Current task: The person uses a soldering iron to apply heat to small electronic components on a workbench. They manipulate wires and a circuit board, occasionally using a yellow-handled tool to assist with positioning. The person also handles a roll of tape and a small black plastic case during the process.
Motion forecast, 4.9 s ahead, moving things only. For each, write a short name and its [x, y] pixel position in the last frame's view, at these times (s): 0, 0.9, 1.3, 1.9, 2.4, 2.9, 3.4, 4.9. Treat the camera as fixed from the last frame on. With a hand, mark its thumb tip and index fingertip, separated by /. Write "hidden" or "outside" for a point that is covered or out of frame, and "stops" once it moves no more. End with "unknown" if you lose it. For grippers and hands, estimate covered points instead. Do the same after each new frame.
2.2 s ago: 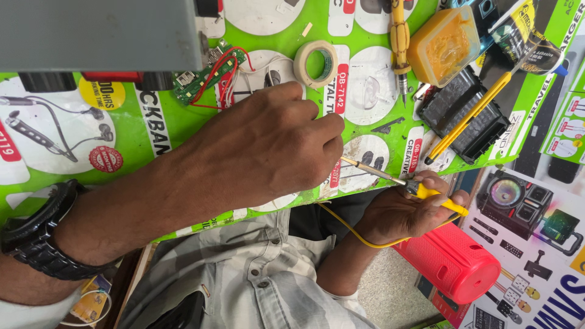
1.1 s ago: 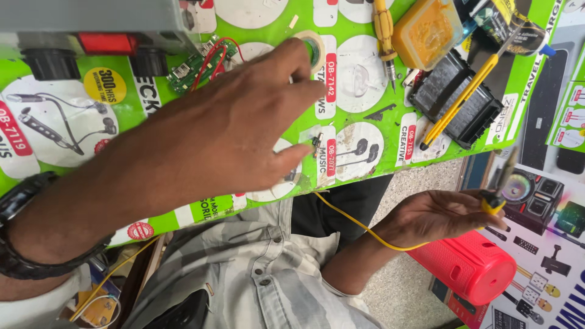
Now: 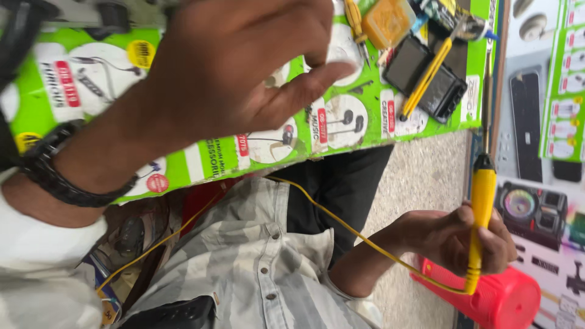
yellow soldering iron: [483, 187] outside outside [195, 74] stops
yellow utility knife: [427, 78] [427, 78] [427, 78] [427, 78] [455, 89] [438, 155] [403, 162] [338, 178]
left hand: [296, 98]/[278, 73] [207, 200]/[226, 144] [192, 188]/[215, 136] [293, 237]/[298, 214] [319, 159]/[315, 132] [307, 144]/[302, 135] [306, 142]/[299, 111] [302, 152]/[297, 124]
right hand: [471, 206]/[486, 231] outside [215, 5]/outside [414, 108]/[455, 105] [433, 121]/[453, 110] [446, 203]/[450, 177] [440, 179]/[423, 169] [335, 182]/[347, 198]

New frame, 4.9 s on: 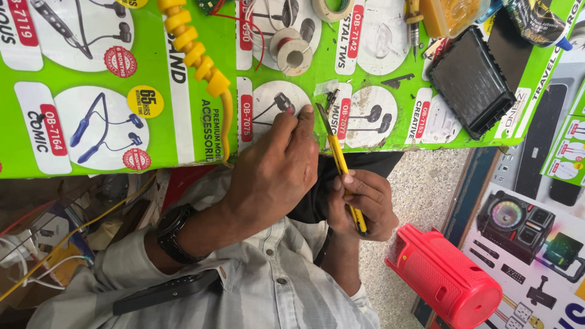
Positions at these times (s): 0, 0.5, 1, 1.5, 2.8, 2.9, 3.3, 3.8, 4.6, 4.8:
yellow utility knife: [344, 174] [342, 179] [412, 194] [443, 102] [432, 102] [434, 109] [496, 154] [415, 158] [390, 152] [396, 149]
left hand: [309, 140]/[308, 105] [302, 145]/[301, 105] [304, 145]/[306, 115] [317, 213]/[328, 190] [314, 205]/[308, 191] [322, 197]/[322, 169] [335, 168]/[327, 116] [333, 160]/[330, 114] stops
right hand: [339, 176]/[351, 197] [337, 180]/[348, 202] [404, 194]/[417, 210] [430, 112]/[465, 117] [420, 126]/[442, 117] [420, 130]/[437, 123] [495, 189]/[498, 169] [422, 172]/[434, 170] [394, 166]/[413, 171] [403, 163]/[418, 169]

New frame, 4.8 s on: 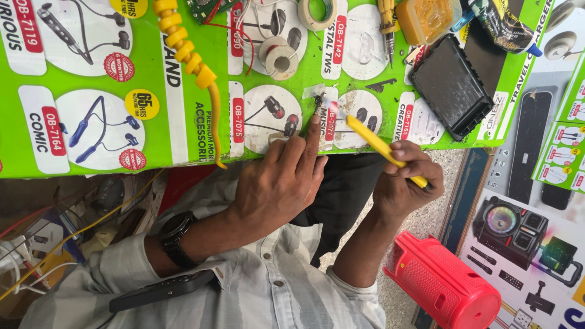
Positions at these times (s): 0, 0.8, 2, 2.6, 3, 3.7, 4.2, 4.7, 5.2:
yellow soldering iron: [167, 13] [167, 13] [167, 13] [193, 28] [471, 87] [485, 141] [482, 144] [531, 145] outside
yellow utility knife: [379, 146] [384, 140] [398, 90] stops
left hand: [321, 160]/[318, 117] [322, 161]/[318, 115] [324, 196]/[325, 160] [200, 311]/[234, 272] [194, 279]/[208, 247] [287, 106]/[294, 80] [288, 82]/[278, 77] [323, 63]/[331, 47] unknown
right hand: [390, 164]/[405, 170] [391, 158]/[405, 166] [441, 125]/[455, 137] [190, 37]/[231, 1] [470, 110]/[486, 56] [499, 169]/[490, 136] [497, 174]/[495, 146] [522, 195]/[535, 172] outside

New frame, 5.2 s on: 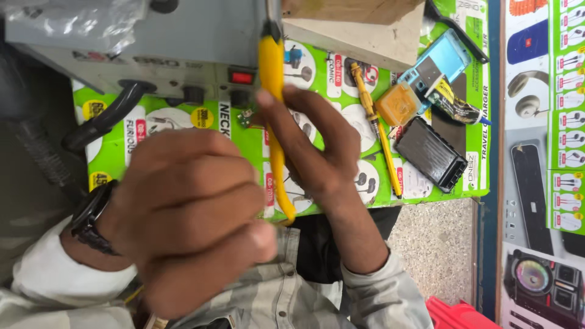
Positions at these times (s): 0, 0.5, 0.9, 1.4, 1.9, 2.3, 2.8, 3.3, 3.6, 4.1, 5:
yellow soldering iron: [271, 64] [227, 20] [229, 37] [238, 69] stops
white spool of solder wire: hidden hidden hidden [189, 217] [163, 224] [167, 222] [165, 224] [162, 225] [164, 221] hidden hidden
yellow screwdriver: [364, 96] [364, 96] [364, 96] [364, 96] [354, 100] [348, 108] [461, 125] [455, 123] [464, 137] [415, 207] [369, 201]
left hand: [271, 212]/[244, 226] [267, 210]/[251, 225] [258, 225]/[257, 229] [198, 234]/[192, 233] [174, 246]/[172, 236] [161, 253]/[162, 235] [157, 258]/[160, 232] [159, 259]/[167, 236] [160, 248]/[167, 227] [320, 265]/[319, 256] [310, 232]/[304, 228]
right hand: [269, 116]/[273, 90] [230, 80]/[215, 37] [272, 100]/[260, 70] [386, 177]/[406, 167] [357, 116]/[370, 110] [358, 117]/[374, 115] [451, 117]/[476, 114] [443, 115]/[467, 115] [459, 134]/[476, 130] [409, 204]/[432, 196] [359, 198]/[402, 200]

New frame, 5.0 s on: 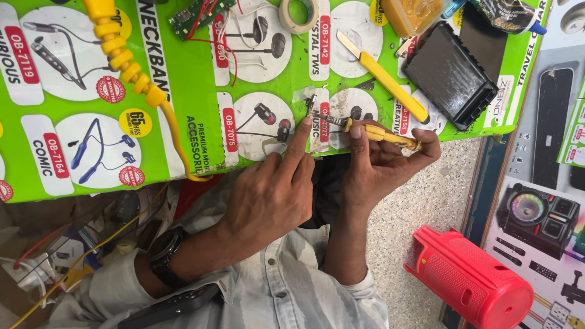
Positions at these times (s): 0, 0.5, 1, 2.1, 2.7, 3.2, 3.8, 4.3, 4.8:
yellow screwdriver: [373, 132] [371, 128] [372, 128] [353, 44] [352, 49] stops
roll of masking tape: [299, 13] [299, 13] [299, 13] [299, 13] [299, 13] [299, 13] [356, 49] [362, 215] [352, 228]
left hand: [297, 169]/[291, 164] [296, 170]/[288, 166] [296, 171]/[287, 165] [295, 179]/[286, 174] [295, 186]/[289, 175] [293, 187]/[287, 186] [285, 115]/[267, 95] [374, 236]/[368, 215] [367, 243]/[368, 229]
right hand: [360, 127]/[415, 130] [355, 121]/[411, 121] [358, 117]/[411, 118] [360, 46]/[378, 70] [380, 109]/[395, 122] [327, 47]/[330, 26] [369, 82]/[384, 78] [373, 228]/[380, 216] [367, 234]/[378, 230]

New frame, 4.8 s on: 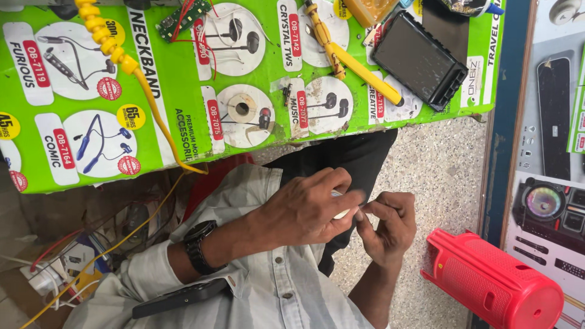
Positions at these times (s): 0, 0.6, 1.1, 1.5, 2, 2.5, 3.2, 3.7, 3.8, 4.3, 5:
roll of masking tape: [340, 207] [299, 116] [254, 16] stops
small piece of tape: [360, 211] [423, 217] [388, 166] [314, 112] [288, 103] stops
left hand: [351, 214]/[351, 200] [303, 84]/[286, 70] [281, 82]/[291, 35] [274, 135]/[279, 117] [268, 136]/[269, 123] [269, 135]/[269, 114] [272, 130]/[269, 107] [270, 133]/[266, 108] [269, 133]/[265, 109] [270, 133]/[264, 112] [271, 133]/[270, 110]
right hand: [357, 212]/[367, 208] [425, 215]/[426, 220] [388, 174]/[391, 170] [324, 112]/[326, 111] [294, 106]/[297, 105] [293, 109]/[295, 104] stops

